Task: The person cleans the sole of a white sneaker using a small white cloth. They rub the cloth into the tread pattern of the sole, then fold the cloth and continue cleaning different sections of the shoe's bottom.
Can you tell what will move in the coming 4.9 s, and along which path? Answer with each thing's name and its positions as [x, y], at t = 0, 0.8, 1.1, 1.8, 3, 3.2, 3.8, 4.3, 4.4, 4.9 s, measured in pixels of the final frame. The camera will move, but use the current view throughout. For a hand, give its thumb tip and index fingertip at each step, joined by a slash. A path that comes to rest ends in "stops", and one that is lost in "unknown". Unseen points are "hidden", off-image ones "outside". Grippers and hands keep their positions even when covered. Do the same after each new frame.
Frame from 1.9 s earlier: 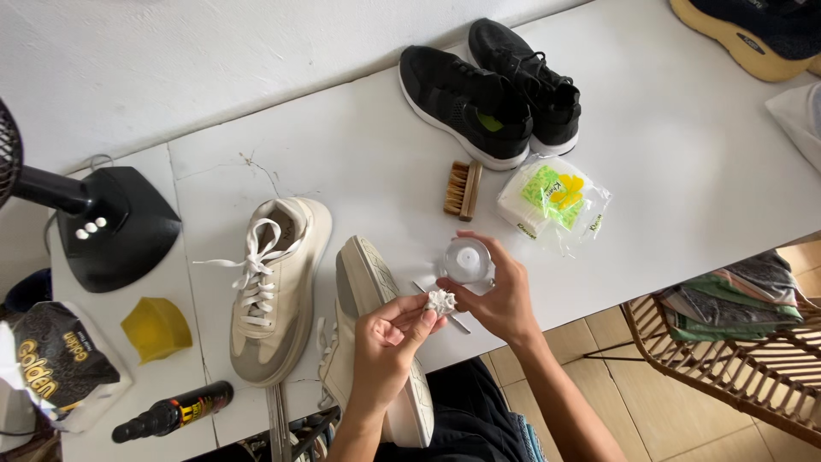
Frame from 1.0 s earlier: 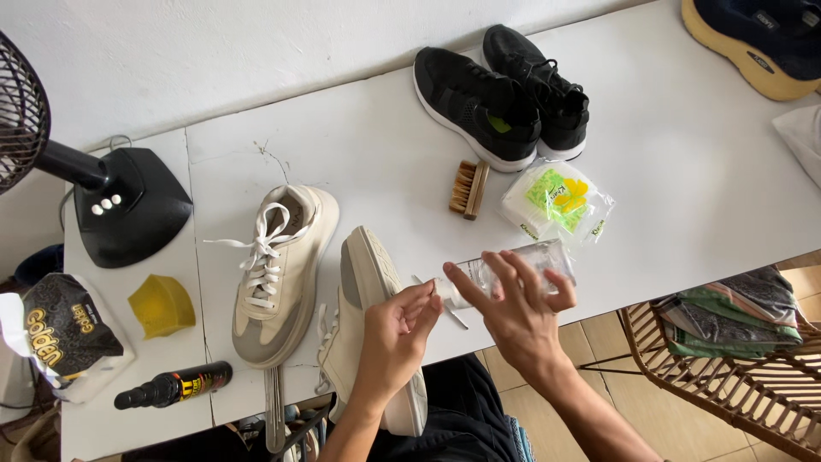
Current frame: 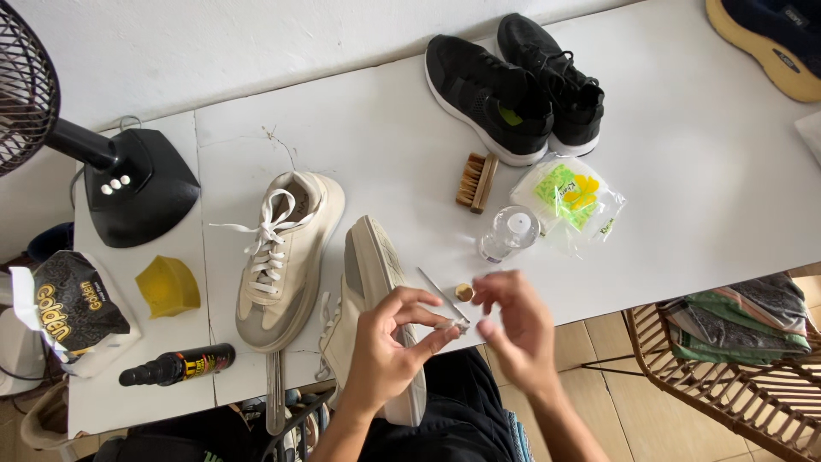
white sneaker: [369, 312] [343, 319] [339, 321] [326, 327] [322, 337] [323, 335] [327, 337] [334, 332] [337, 331] [358, 344]
small white cloth: [457, 326] [385, 359] [342, 382] [251, 428] [312, 415] [319, 413] [348, 366] [367, 334] [370, 328] [382, 329]
left hand: [461, 336]/[440, 308] [385, 408]/[320, 375] [367, 385]/[307, 358] [331, 401]/[288, 361] [329, 427]/[284, 358] [331, 423]/[286, 357] [330, 434]/[289, 359] [338, 438]/[295, 365] [343, 433]/[295, 369] [359, 279]/[353, 241]
right hand: [483, 323]/[475, 284] [383, 371]/[387, 365] [342, 387]/[339, 387] [253, 439]/[260, 435] [302, 355]/[299, 360] [327, 403]/[324, 414] [334, 313]/[329, 311] [347, 305]/[341, 303] [370, 341]/[368, 340] [384, 332]/[381, 328]

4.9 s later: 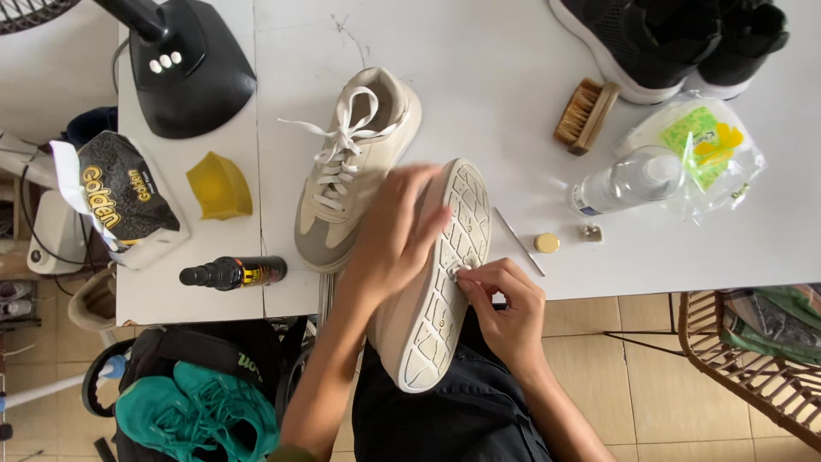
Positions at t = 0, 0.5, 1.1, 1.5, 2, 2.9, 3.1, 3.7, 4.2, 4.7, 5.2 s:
white sneaker: [432, 282] [424, 315] [407, 302] [397, 320] [387, 313] [389, 309] [399, 310] [393, 314] [382, 325] [387, 320] [375, 323]
small white cloth: [458, 271] [453, 274] [445, 278] [438, 281] [441, 269] [446, 249] hidden hidden hidden hidden hidden
left hand: [451, 211]/[443, 166] [427, 233]/[434, 189] [373, 259]/[392, 220] [328, 308]/[344, 253] [334, 349]/[330, 290] [296, 312]/[338, 279] [300, 321]/[338, 288] [299, 325]/[340, 293] [305, 327]/[345, 293] [310, 324]/[344, 290] [306, 329]/[335, 285]
right hand: [459, 274]/[457, 269] [456, 287]/[451, 285] [431, 304]/[430, 312] [441, 288]/[459, 322] [429, 284]/[429, 285] [445, 258]/[445, 258] [399, 321]/[419, 326] [365, 354]/[349, 361] [403, 274]/[395, 283] [378, 324]/[385, 330] [357, 349]/[348, 364]

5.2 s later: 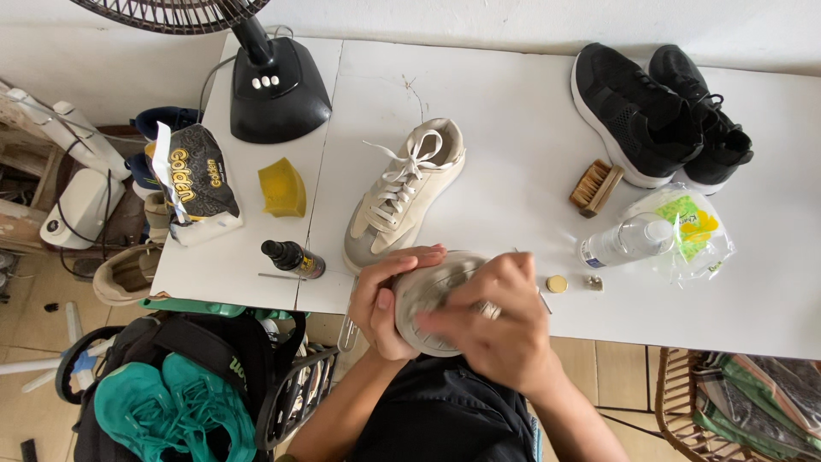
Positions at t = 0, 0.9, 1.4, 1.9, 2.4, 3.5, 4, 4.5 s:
white sneaker: [443, 299] [440, 312] [443, 294] [429, 280] [421, 282] [458, 342] [501, 288] [491, 216]
small white cloth: hidden hidden [433, 337] [479, 315] [532, 284] [495, 376] [575, 324] [542, 312]
left hand: [387, 294]/[413, 265] [385, 308]/[413, 273] [362, 285]/[397, 261] [324, 268]/[353, 248] [310, 272]/[336, 248] [459, 434]/[429, 323] [513, 389]/[512, 390] [511, 329]/[496, 325]
right hand: [432, 312]/[422, 323] [443, 282]/[442, 289] [435, 340]/[429, 345] [484, 325]/[471, 321] [531, 295]/[535, 286] [508, 395]/[500, 388] [579, 344]/[582, 330] [539, 326]/[544, 319]

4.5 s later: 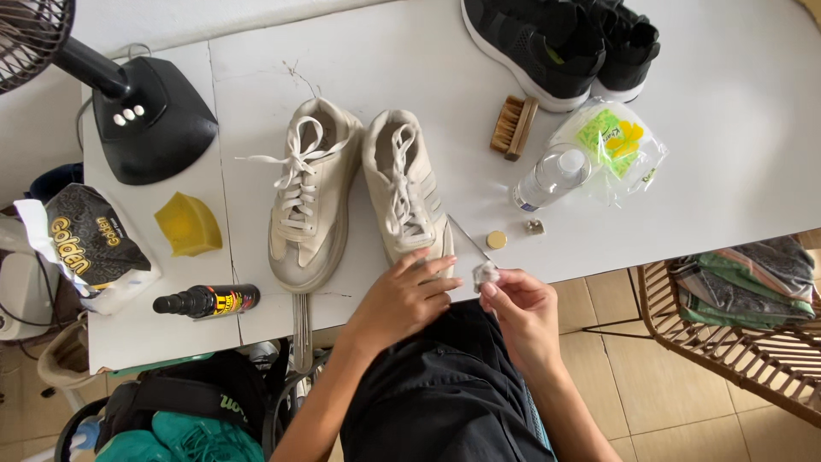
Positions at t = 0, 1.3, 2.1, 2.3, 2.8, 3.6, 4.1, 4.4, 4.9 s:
white sneaker: [405, 193] [409, 192] [409, 192] [409, 192] [409, 192] [409, 192] [407, 195] [412, 200] [407, 386]
small white cloth: [485, 275] [469, 292] [452, 277] [454, 278] [455, 286] [469, 288] [477, 289] [481, 287] [462, 354]
thin metal rod: [468, 239] [492, 248] [469, 277] [462, 285] hidden hidden hidden hidden hidden
left hand: [457, 301]/[442, 301] [469, 302]/[459, 274] [460, 293]/[451, 277] [461, 292]/[453, 277] [461, 299]/[453, 293] [475, 313]/[469, 300] [441, 287]/[454, 278] [447, 296]/[468, 295] [392, 277]/[404, 272]
right hand: [485, 289]/[488, 281] [506, 269]/[497, 238] [477, 297]/[467, 289] [479, 292]/[471, 291] [476, 299]/[465, 294] [473, 302]/[467, 306] [475, 290]/[474, 279] [480, 291]/[482, 277] [457, 353]/[457, 345]

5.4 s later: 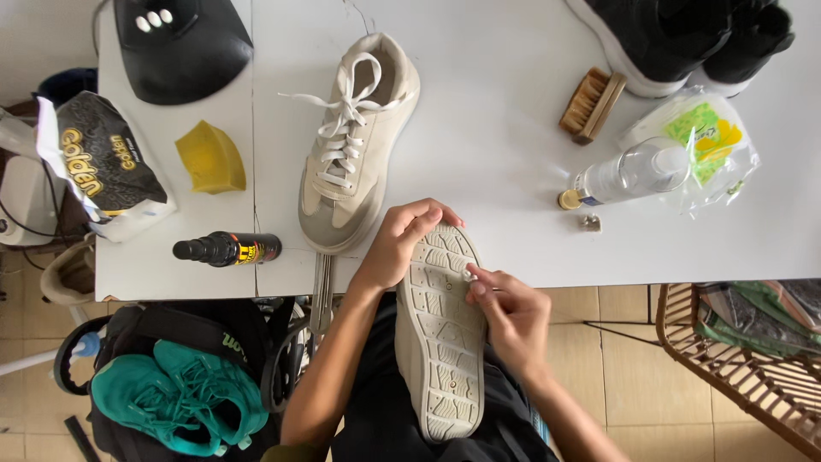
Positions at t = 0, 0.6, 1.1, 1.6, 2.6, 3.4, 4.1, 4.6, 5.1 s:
white sneaker: [441, 327] [449, 302] [456, 307] [457, 303] [458, 308] [459, 311] [454, 314] [455, 318] [457, 327]
small white cloth: [470, 277] [465, 274] [482, 282] [486, 282] [480, 289] [483, 276] [480, 281] [479, 275] [502, 279]
thin metal rod: [490, 287] hidden hidden [510, 285] hidden hidden hidden hidden hidden
left hand: [444, 208]/[462, 219] [444, 204]/[464, 221] [465, 203]/[477, 225] [456, 203]/[475, 220] [456, 204]/[474, 219] [465, 205]/[474, 224] [465, 204]/[478, 226] [455, 211]/[472, 223] [493, 296]/[495, 264]
right hand: [475, 282]/[472, 266] [495, 278]/[484, 282] [499, 282]/[509, 300] [512, 291]/[502, 285] [492, 289]/[488, 306] [501, 277]/[501, 288] [523, 295]/[497, 278] [504, 277]/[488, 279] [513, 282]/[503, 286]

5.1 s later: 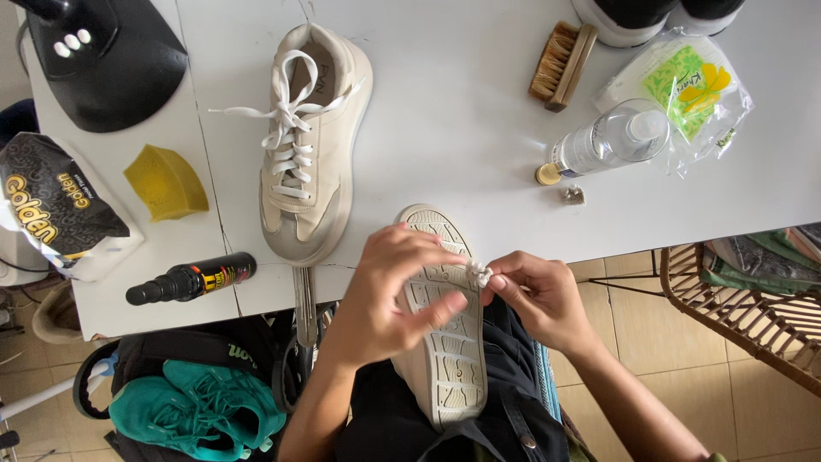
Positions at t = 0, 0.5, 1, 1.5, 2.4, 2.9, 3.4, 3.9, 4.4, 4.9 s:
small white cloth: [478, 273] [474, 297] [469, 294] [480, 293] [459, 296] [464, 307] [477, 298] [496, 307] hidden hidden
left hand: [463, 301]/[464, 265] [473, 313]/[460, 304] [466, 302]/[462, 293] [470, 301]/[470, 291] [455, 314]/[462, 296] [468, 328]/[466, 314] [485, 335]/[478, 303] [428, 325]/[490, 320] [440, 374]/[478, 284] [434, 385]/[474, 281]
right hand: [490, 275]/[480, 281] [487, 295]/[478, 301] [487, 303]/[478, 283] [480, 300]/[485, 297] [485, 291]/[477, 298] [472, 315]/[457, 316] [496, 300]/[485, 306] [509, 313]/[504, 303] [478, 334]/[440, 333] [443, 339]/[432, 334]

